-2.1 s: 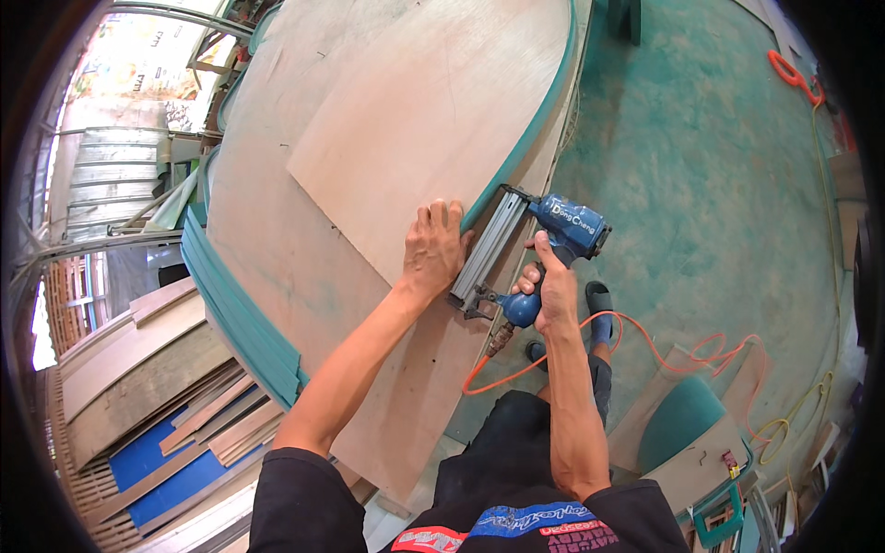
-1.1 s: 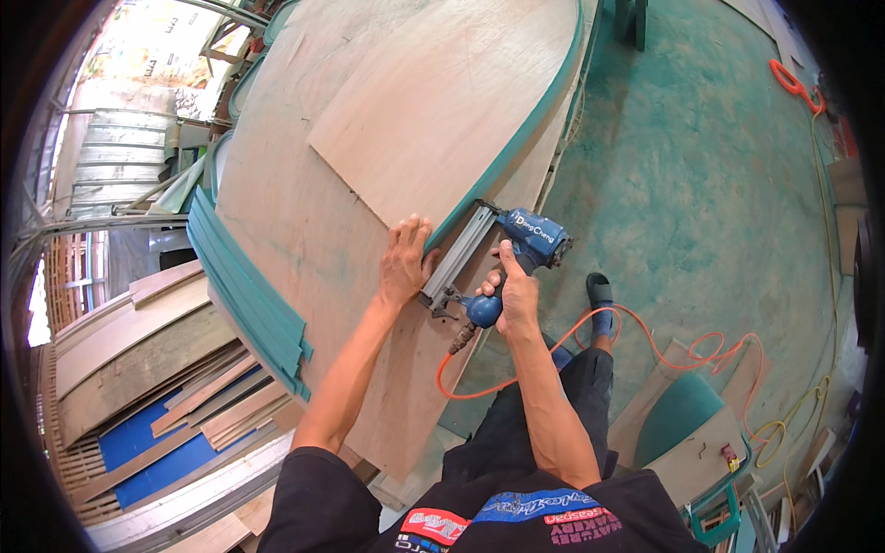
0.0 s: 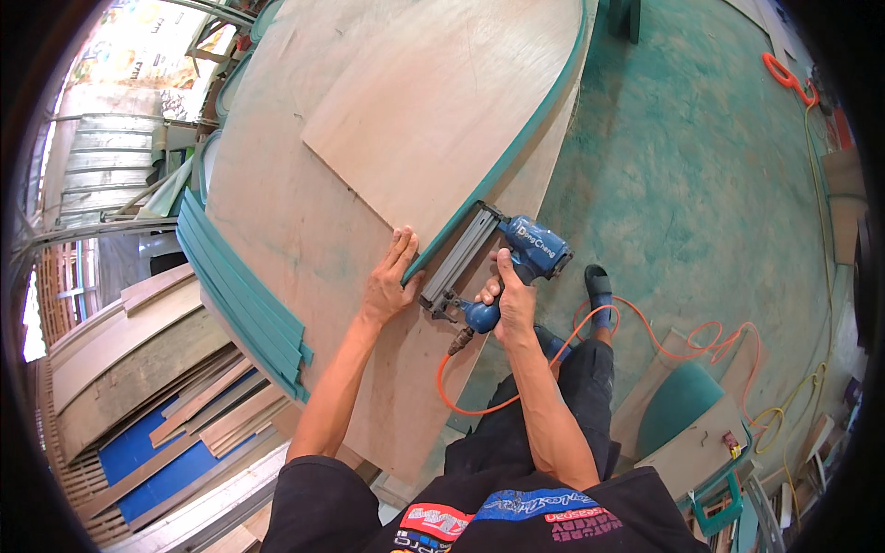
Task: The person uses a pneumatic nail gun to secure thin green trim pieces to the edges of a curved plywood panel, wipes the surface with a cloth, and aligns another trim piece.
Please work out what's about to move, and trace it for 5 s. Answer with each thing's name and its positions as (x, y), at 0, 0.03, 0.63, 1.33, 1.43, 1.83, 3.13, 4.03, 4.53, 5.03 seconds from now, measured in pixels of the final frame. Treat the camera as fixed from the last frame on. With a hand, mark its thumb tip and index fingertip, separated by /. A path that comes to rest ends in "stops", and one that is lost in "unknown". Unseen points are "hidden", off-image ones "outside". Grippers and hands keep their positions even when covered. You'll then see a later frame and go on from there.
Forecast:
blue pneumatic nail gun: (506, 263) (506, 263) (509, 259) (507, 261) (506, 262) (506, 262) (510, 264) (697, 289) (737, 296) (752, 213)
curved plywood panel: (445, 104) (445, 104) (445, 104) (445, 104) (445, 104) (445, 104) (445, 104) (421, 69) outside outside
green trim strip: (503, 162) (503, 162) (504, 156) (511, 155) (511, 157) (509, 160) (512, 163) (523, 147) (545, 125) (593, 129)
left hand: (417, 274)/(415, 235) (418, 274)/(416, 235) (423, 265)/(422, 227) (438, 256)/(436, 212) (438, 256)/(434, 212) (437, 256)/(431, 213) (426, 226)/(418, 207) (473, 219)/(462, 219) (462, 240)/(454, 240) (534, 257)/(530, 256)
right hand: (506, 251)/(494, 262) (507, 251)/(494, 262) (509, 249)/(495, 257) (506, 253)/(492, 261) (506, 253)/(492, 261) (505, 254)/(492, 263) (510, 257)/(495, 265) (711, 274)/(700, 280) (750, 293)/(742, 293) (761, 203)/(754, 203)

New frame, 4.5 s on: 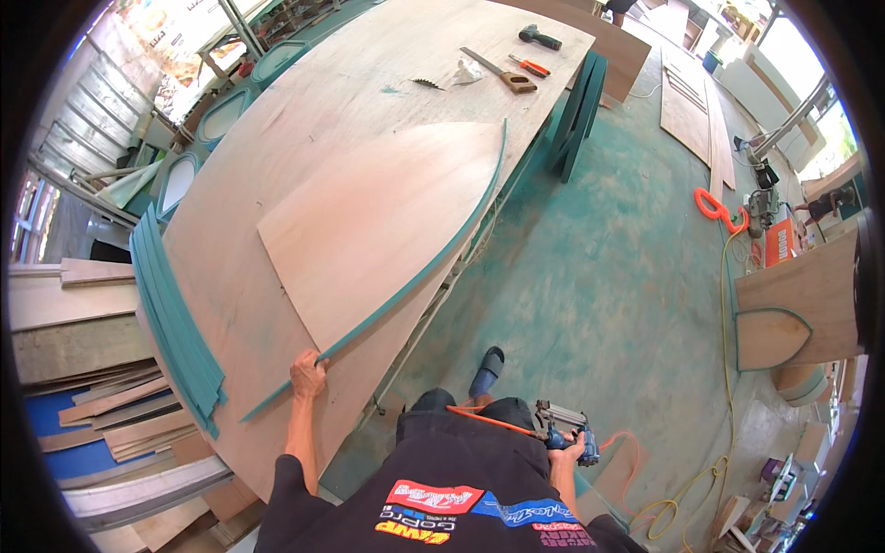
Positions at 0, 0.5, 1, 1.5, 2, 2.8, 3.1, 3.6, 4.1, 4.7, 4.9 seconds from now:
blue pneumatic nail gun: (570, 431) (600, 365) (603, 294) (590, 245) (604, 240) (634, 244) (640, 254) (641, 253) (660, 258) (652, 280) (653, 291)
curved plywood panel: (376, 224) (389, 220) (371, 263) (389, 257) (397, 247) (418, 223) (428, 218) (446, 235) (434, 247) (443, 199) (462, 185)
green trim strip: (412, 283) (446, 297) (459, 329) (473, 316) (469, 311) (477, 277) (479, 283) (502, 306) (508, 300) (497, 246) (502, 229)
left hand: (327, 362)/(322, 360) (370, 389)/(368, 387) (386, 427)/(409, 396) (420, 412)/(425, 378) (418, 416)/(411, 383) (467, 288)/(473, 254) (469, 298)/(475, 267) (493, 281)/(499, 255) (510, 217)/(519, 192) (505, 177)/(511, 160) (501, 173)/(506, 160)
right hand: (585, 430)/(575, 430) (613, 356)/(604, 358) (621, 277)/(613, 285) (596, 224)/(589, 235) (612, 224)/(607, 234) (644, 230)/(638, 237) (651, 241)/(644, 248) (650, 238)/(642, 246) (669, 242)/(662, 249) (670, 272)/(661, 276) (665, 284)/(657, 285)

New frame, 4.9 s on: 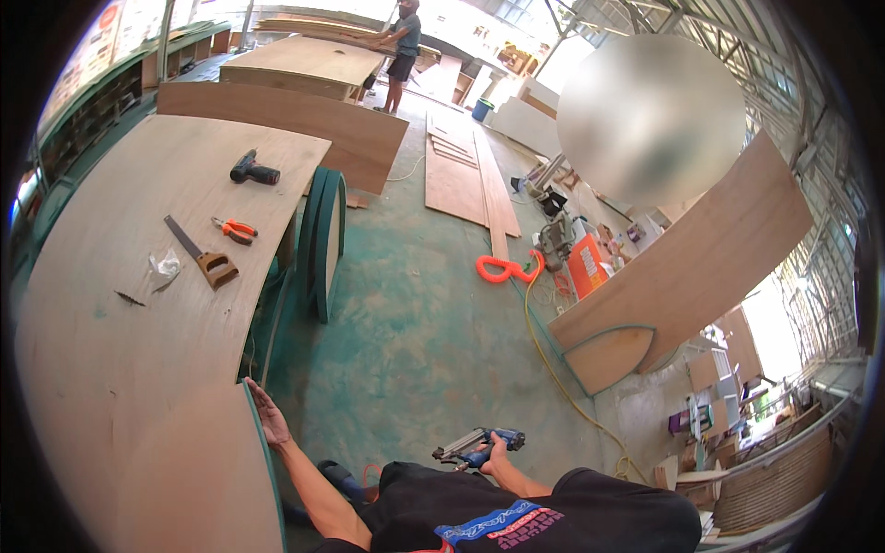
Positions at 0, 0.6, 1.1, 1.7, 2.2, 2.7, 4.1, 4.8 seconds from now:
blue pneumatic nail gun: (481, 447) (485, 451) (480, 447) (451, 386) (318, 197) (239, 167) (240, 180) (240, 179)
curved plywood panel: (201, 477) (199, 478) (202, 475) (227, 550) (231, 551) (218, 549) (211, 543) outside
green trim strip: (274, 484) (273, 485) (277, 484) outside outside outside stops
left hand: (242, 409)/(243, 383) (244, 405)/(245, 384) (249, 409)/(249, 388) (308, 441)/(315, 437) (302, 443)/(302, 434) (279, 446)/(271, 439) (262, 436)/(261, 434) (261, 435)/(263, 432)
right hand: (492, 431)/(484, 438) (499, 440)/(490, 446) (492, 431)/(483, 437) (460, 367)/(453, 378) (315, 184)/(313, 192) (229, 165)/(231, 164) (237, 171)/(238, 176) (233, 178)/(246, 185)

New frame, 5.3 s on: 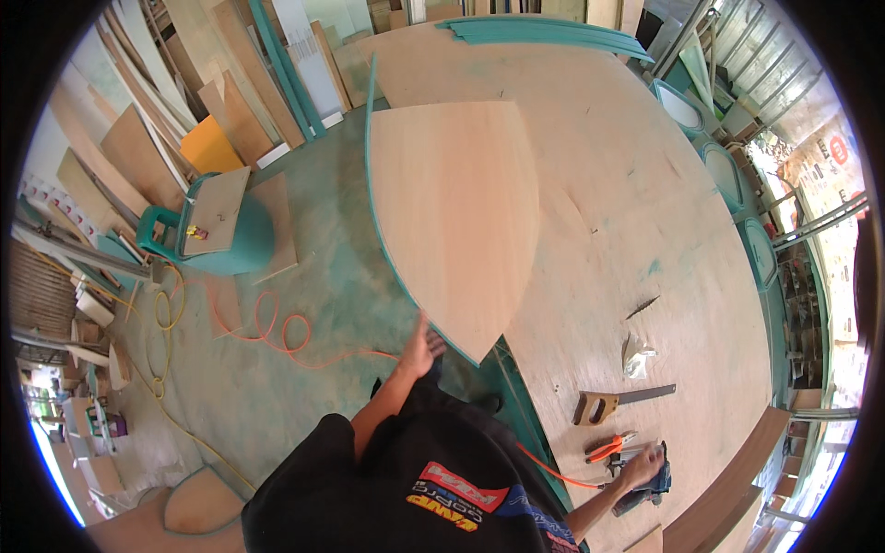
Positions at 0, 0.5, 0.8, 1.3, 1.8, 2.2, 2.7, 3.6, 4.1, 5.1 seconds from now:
curved plywood panel: (456, 210) (453, 206) (447, 205) (441, 188) (449, 165) (491, 64) (399, 160) (443, 189) (470, 182) (506, 175)
green trim strip: (376, 221) (376, 213) (370, 206) (366, 189) (363, 170) (389, 34) (525, 132) (543, 183) (563, 189) (570, 155)
left hand: (422, 313)/(441, 320) (372, 228)/(382, 225) (363, 214)/(380, 215) (359, 150)/(373, 175) (365, 154)/(374, 164) (361, 15)/(382, 21) (439, 60)/(457, 71) (556, 190)/(553, 190) (576, 181)/(572, 187) (514, 117)/(518, 108)
right hand: (650, 442)/(658, 447) (510, 294)/(528, 289) (514, 273)/(537, 270) (510, 199)/(547, 204) (539, 173)/(545, 205) (540, 200)/(541, 215) (349, 235)/(352, 229) (375, 218)/(370, 210) (398, 205)/(392, 202) (453, 226)/(438, 238)

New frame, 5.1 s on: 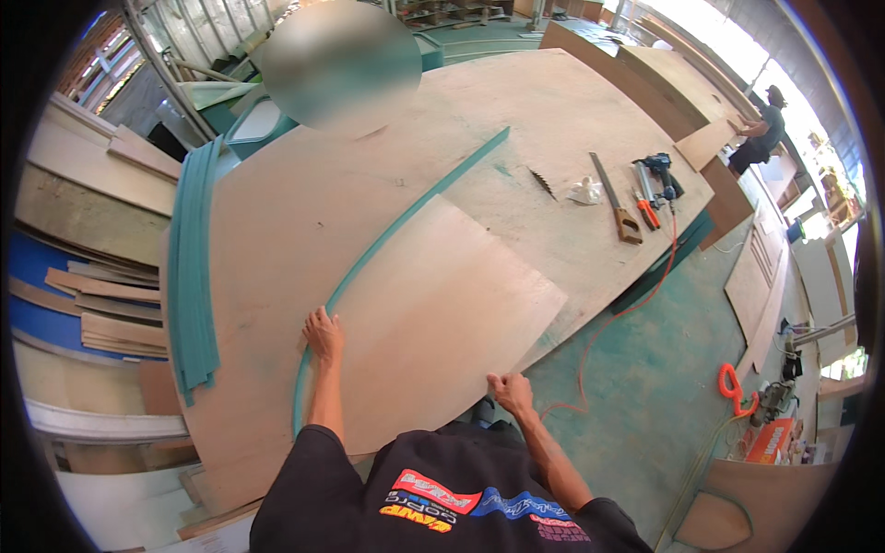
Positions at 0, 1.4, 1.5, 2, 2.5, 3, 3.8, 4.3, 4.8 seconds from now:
curved plywood panel: (429, 325) (418, 326) (408, 328) (414, 335) (416, 321) stops
green trim strip: (373, 249) (347, 264) (333, 280) (340, 281) (342, 274) stops
green trim strip: hidden hidden hidden hidden hidden (181, 308) (184, 286) (196, 413) (273, 443)
left hand: (337, 313)/(324, 307) (302, 379)/(290, 372) (298, 440)/(289, 436) (328, 451)/(310, 443) (355, 463)/(343, 440) (298, 521)/(304, 517) (286, 514)/(289, 514) (239, 467)/(246, 466) (309, 460)/(319, 464)
right hand: (493, 377)/(501, 390) (489, 359)/(492, 372) (489, 360)/(491, 372) (493, 355)/(499, 364) (455, 410)/(458, 411) (245, 363)/(259, 345) (232, 367)/(242, 344) (292, 499)/(304, 489) outside/(407, 551)

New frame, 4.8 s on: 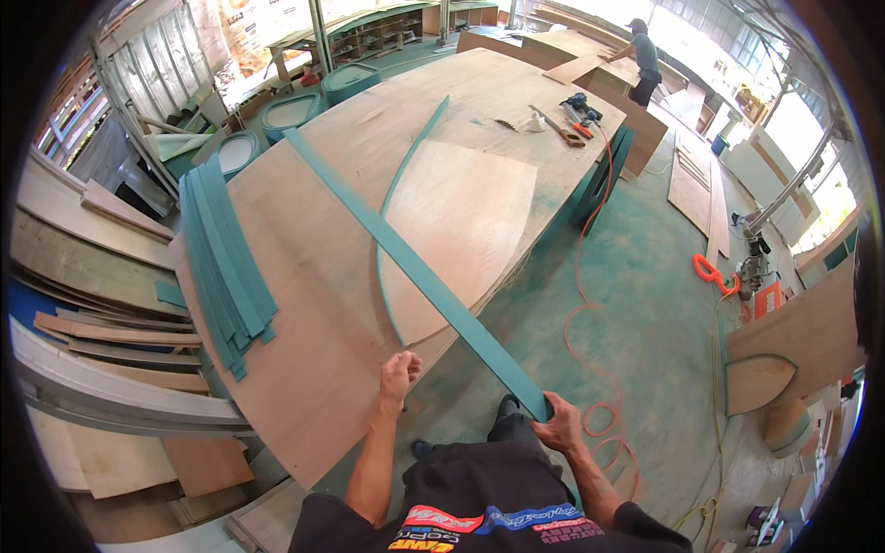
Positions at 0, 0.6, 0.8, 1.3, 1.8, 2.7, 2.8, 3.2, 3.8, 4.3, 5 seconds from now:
green trim strip: (408, 263) (468, 188) (445, 170) (418, 179) (407, 183) stops
crumpled white cloth: (534, 124) (534, 124) (534, 124) (534, 124) (530, 129) (559, 234) (563, 244) (523, 290) (464, 320) (454, 327) (423, 342)
left hand: (408, 353)/(416, 360) (498, 356)/(501, 360) (498, 314)/(506, 323) (456, 266)/(464, 275) (522, 331)/(522, 337) (562, 241)/(549, 249) (563, 254)/(555, 262) (532, 300)/(523, 308) (511, 419)/(513, 424) (474, 453)/(475, 458) (501, 448)/(506, 452)
right hand: (532, 418)/(542, 394) (529, 268)/(535, 253) (492, 243)/(495, 221) (537, 192)/(533, 196) (522, 134)/(533, 122) (557, 229)/(550, 234) (562, 237)/(554, 244) (524, 297)/(513, 297) (436, 321)/(441, 326) (414, 307)/(422, 323) (428, 347)/(415, 329)

